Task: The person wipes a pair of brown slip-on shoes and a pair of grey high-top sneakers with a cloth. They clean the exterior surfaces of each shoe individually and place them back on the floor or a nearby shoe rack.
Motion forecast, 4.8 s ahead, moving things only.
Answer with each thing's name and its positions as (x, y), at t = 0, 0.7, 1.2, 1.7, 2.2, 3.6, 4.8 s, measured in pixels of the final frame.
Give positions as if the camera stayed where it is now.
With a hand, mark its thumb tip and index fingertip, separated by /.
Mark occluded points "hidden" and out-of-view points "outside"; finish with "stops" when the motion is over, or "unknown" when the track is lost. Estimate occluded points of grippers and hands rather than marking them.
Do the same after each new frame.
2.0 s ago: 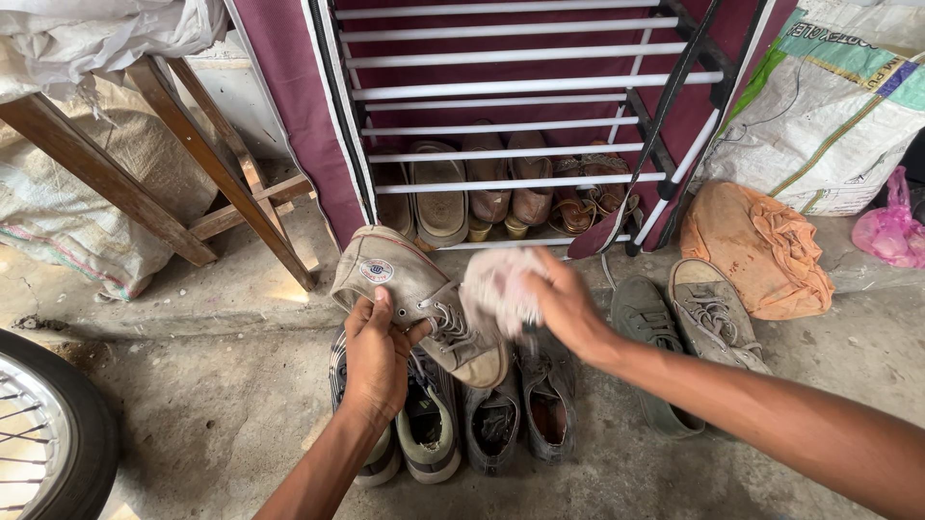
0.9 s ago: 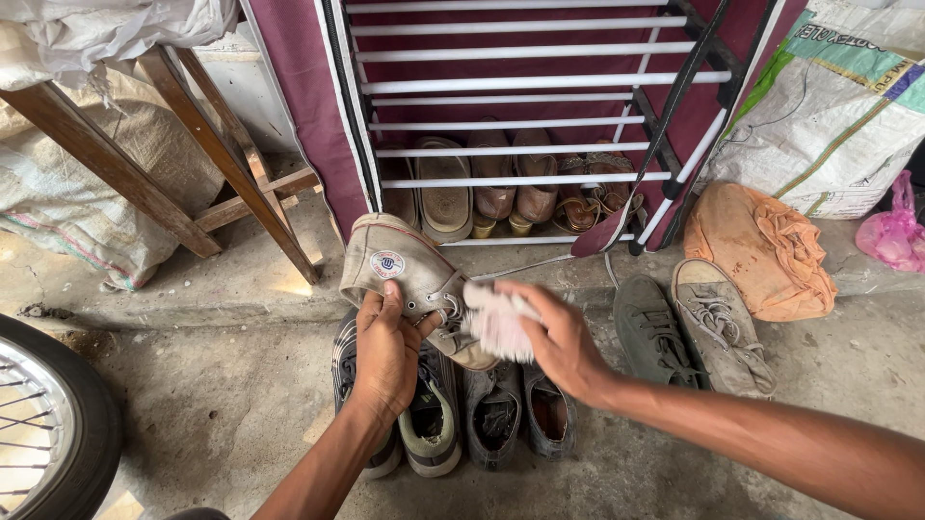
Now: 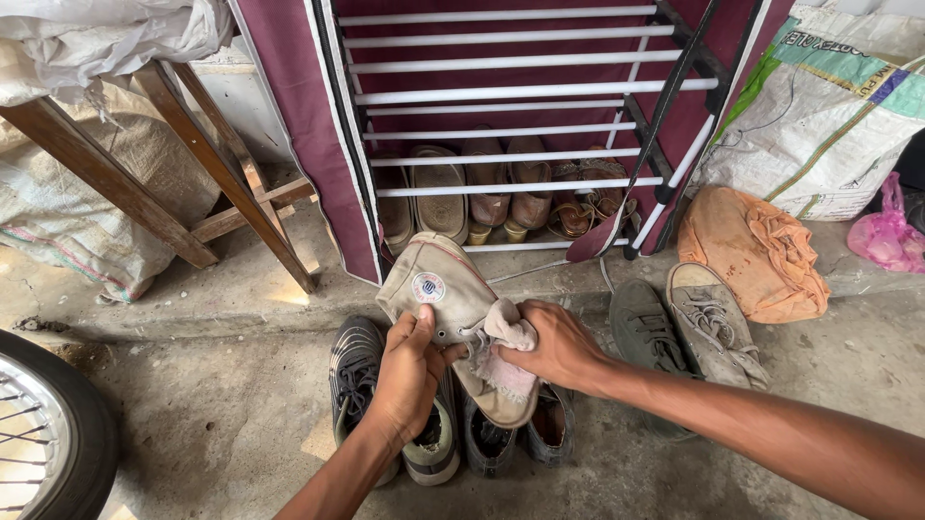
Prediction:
grey high-top sneaker: (460, 321) (476, 362) (471, 353) (476, 352) (460, 370) (455, 350) (455, 351)
pale pink cloth: (507, 347) (512, 352) (513, 348) (525, 341) (493, 326) (498, 333) (486, 331)
left hand: (423, 306)/(448, 303) (478, 366)/(455, 332) (457, 356)/(437, 344) (468, 356)/(458, 343) (453, 342)/(452, 341) (452, 330)/(449, 327) (445, 327)/(438, 323)
right hand: (498, 356)/(509, 327) (501, 356)/(524, 340) (505, 351)/(529, 329) (510, 345)/(525, 326) (506, 336)/(493, 294) (544, 355)/(512, 352) (536, 350)/(500, 344)

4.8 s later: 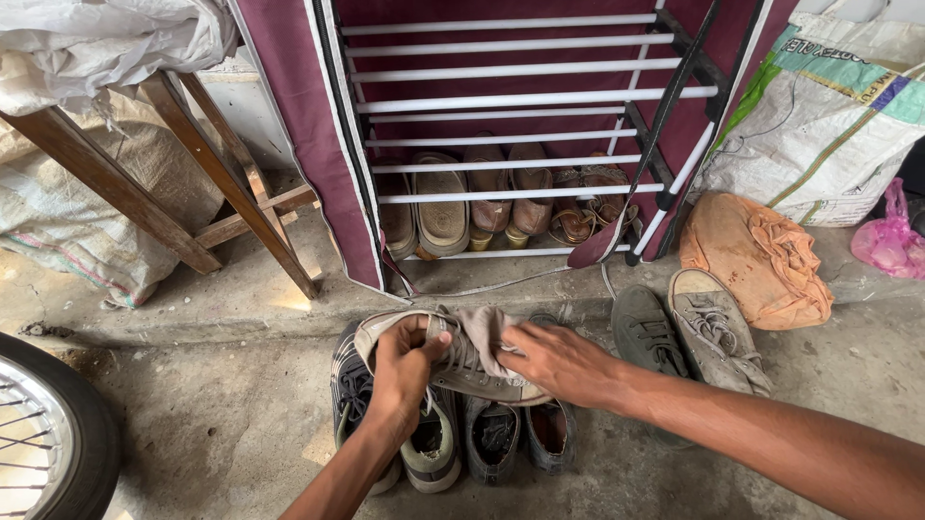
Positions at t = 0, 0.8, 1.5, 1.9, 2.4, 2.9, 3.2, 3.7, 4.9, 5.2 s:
grey high-top sneaker: (457, 358) (453, 353) (451, 356) (451, 349) (440, 339) (450, 347) (447, 333) (452, 340) (434, 323) (436, 322)
pale pink cloth: (487, 338) (516, 353) (486, 337) (501, 344) (538, 365) (474, 337) (533, 309) (496, 336) (539, 278) (555, 308)
left hand: (447, 334)/(440, 330) (438, 327)/(434, 324) (444, 331)/(441, 328) (438, 325)/(434, 324) (425, 320)/(425, 319) (436, 326)/(438, 331) (419, 323)/(412, 329) (430, 323)/(423, 334) (409, 313)/(407, 319) (408, 312)/(410, 317)
right hand: (538, 357)/(501, 350) (538, 362)/(526, 358) (547, 355)/(499, 349) (542, 371)/(521, 362) (546, 357)/(539, 344) (499, 360)/(471, 355) (566, 326)/(546, 310) (503, 378)/(481, 382) (600, 304)/(549, 292) (558, 301)/(549, 286)

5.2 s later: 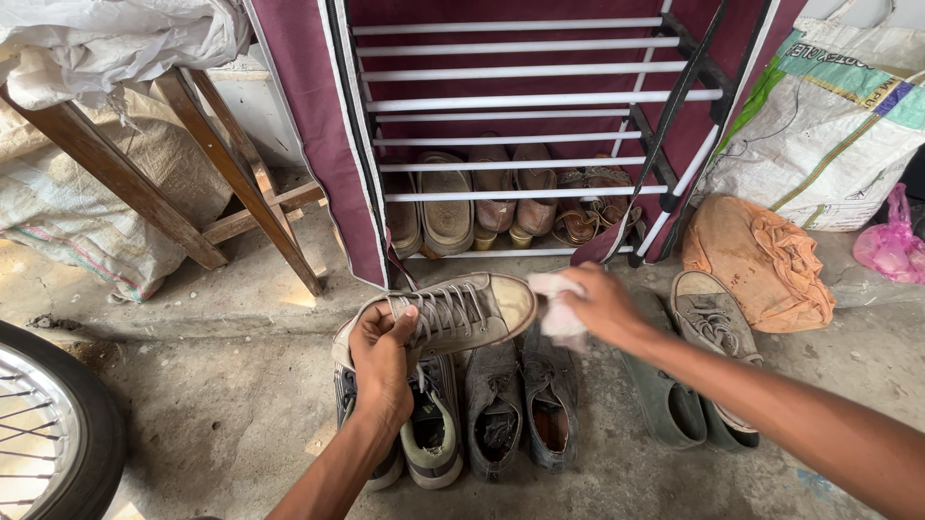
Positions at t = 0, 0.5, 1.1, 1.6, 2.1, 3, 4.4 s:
grey high-top sneaker: (439, 318) (448, 322) (449, 323) (452, 326) (445, 332) (441, 326) (475, 357)
pale pink cloth: (558, 306) (489, 326) (517, 302) (520, 319) (528, 340) (509, 355) (527, 383)
left hand: (412, 308)/(413, 313) (432, 315)/(429, 323) (427, 310)/(426, 319) (436, 322)/(432, 326) (429, 315)/(430, 317) (420, 308)/(421, 312) (467, 327)/(468, 333)
right hand: (561, 299)/(553, 284) (518, 341)/(483, 344) (528, 318)/(517, 293) (523, 341)/(505, 316) (570, 358)/(554, 366) (527, 347)/(498, 339) (507, 360)/(505, 338)

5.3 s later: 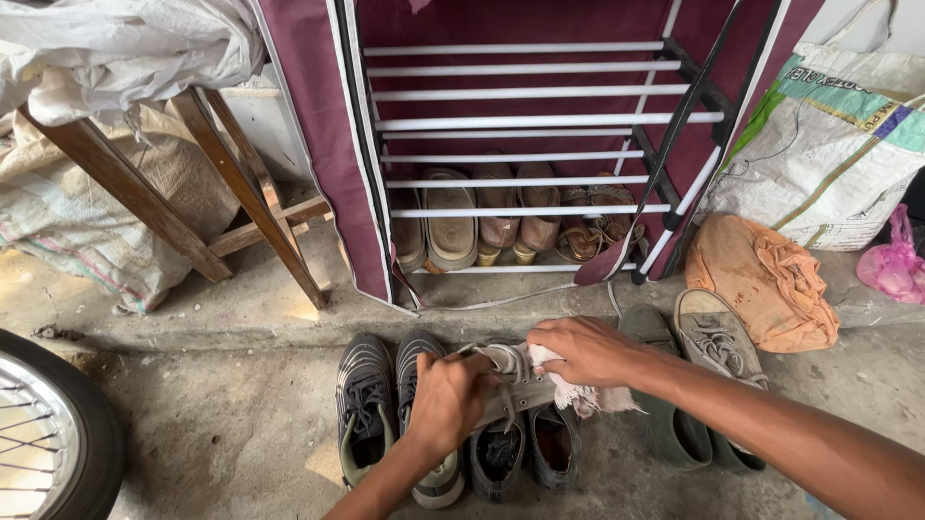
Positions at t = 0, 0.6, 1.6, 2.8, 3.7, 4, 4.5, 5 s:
grey high-top sneaker: (506, 381) (481, 382) (496, 351) (478, 385) (497, 371) (501, 370) (531, 358) (511, 332)
pale pink cloth: (575, 384) (483, 337) (455, 353) (479, 335) (558, 323) (558, 315) (565, 290) (573, 273)
left hand: (495, 380)/(489, 377) (452, 361)/(457, 350) (447, 353)/(438, 339) (453, 355)/(469, 349) (479, 326)/(481, 334) (486, 325)/(487, 338) (516, 307)/(517, 311) (489, 313)/(485, 332)
right hand: (542, 372)/(546, 355) (535, 368)/(472, 373) (490, 397)/(453, 395) (523, 371)/(484, 376) (579, 326)/(553, 275) (578, 321)/(553, 273) (581, 300)/(556, 254) (587, 293)/(579, 246)

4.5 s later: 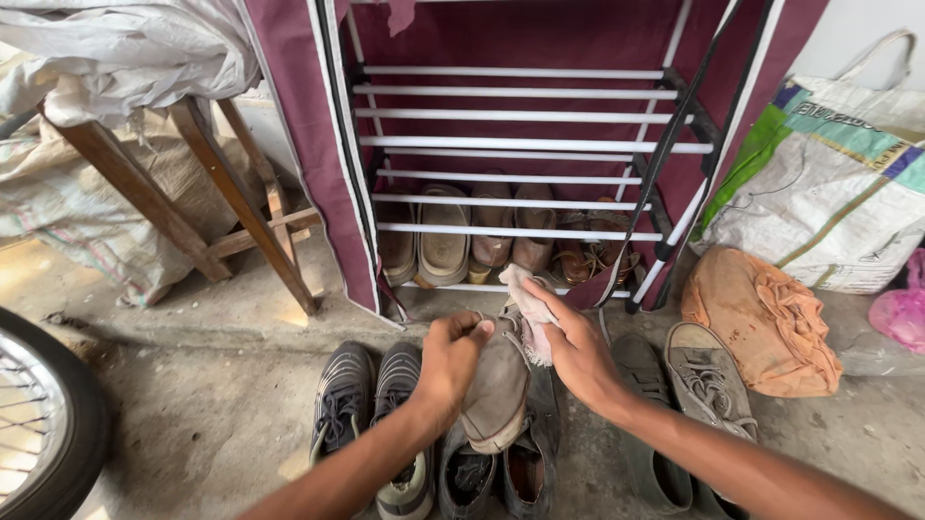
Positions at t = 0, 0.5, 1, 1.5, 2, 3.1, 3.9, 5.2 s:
grey high-top sneaker: (497, 376) (476, 349) (443, 388) (469, 400) (449, 385) (454, 364) (444, 354) (437, 334)
pale pink cloth: (530, 309) (538, 292) (470, 337) (579, 320) (485, 343) (460, 368) (452, 375) (469, 379)
left hand: (485, 323)/(488, 328) (455, 327)/(451, 347) (433, 346)/(440, 353) (451, 374)/(445, 380) (428, 348)/(429, 361) (416, 348)/(428, 361) (415, 348)/(423, 367) (439, 358)/(433, 327)
right hand: (547, 320)/(523, 272) (552, 314)/(543, 265) (484, 379)/(455, 369) (590, 341)/(582, 302) (483, 384)/(472, 351) (456, 418)/(441, 416) (455, 415)/(436, 396) (442, 424)/(445, 379)

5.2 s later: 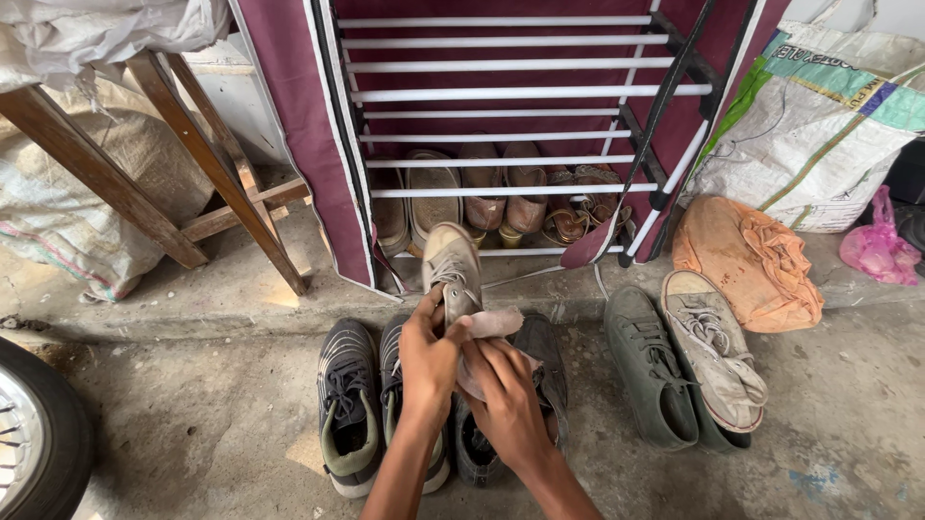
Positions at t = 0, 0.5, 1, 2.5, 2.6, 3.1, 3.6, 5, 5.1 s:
grey high-top sneaker: (454, 296) (472, 339) (463, 379) (537, 338) (540, 332) (599, 287) (608, 245) (572, 186) (573, 186)
pale pink cloth: (488, 339) (521, 356) hidden (562, 435) (568, 428) (642, 361) (662, 300) (590, 244) (586, 244)
left hand: (458, 320)/(448, 290) (454, 328)/(458, 304) (504, 368)/(531, 336) (523, 371)/(518, 365) (531, 363)/(527, 360) (571, 330)/(566, 337) (577, 347)/(575, 364) (575, 367)/(579, 385) (576, 367)/(581, 385)
right hand: (463, 386)/(466, 341) (539, 344)/(525, 346) (496, 371)/(483, 373) (547, 388)/(546, 401) (569, 394)/(559, 395) (646, 322)/(636, 327) (664, 260)/(659, 264) (617, 190)/(603, 206) (605, 207)/(597, 217)

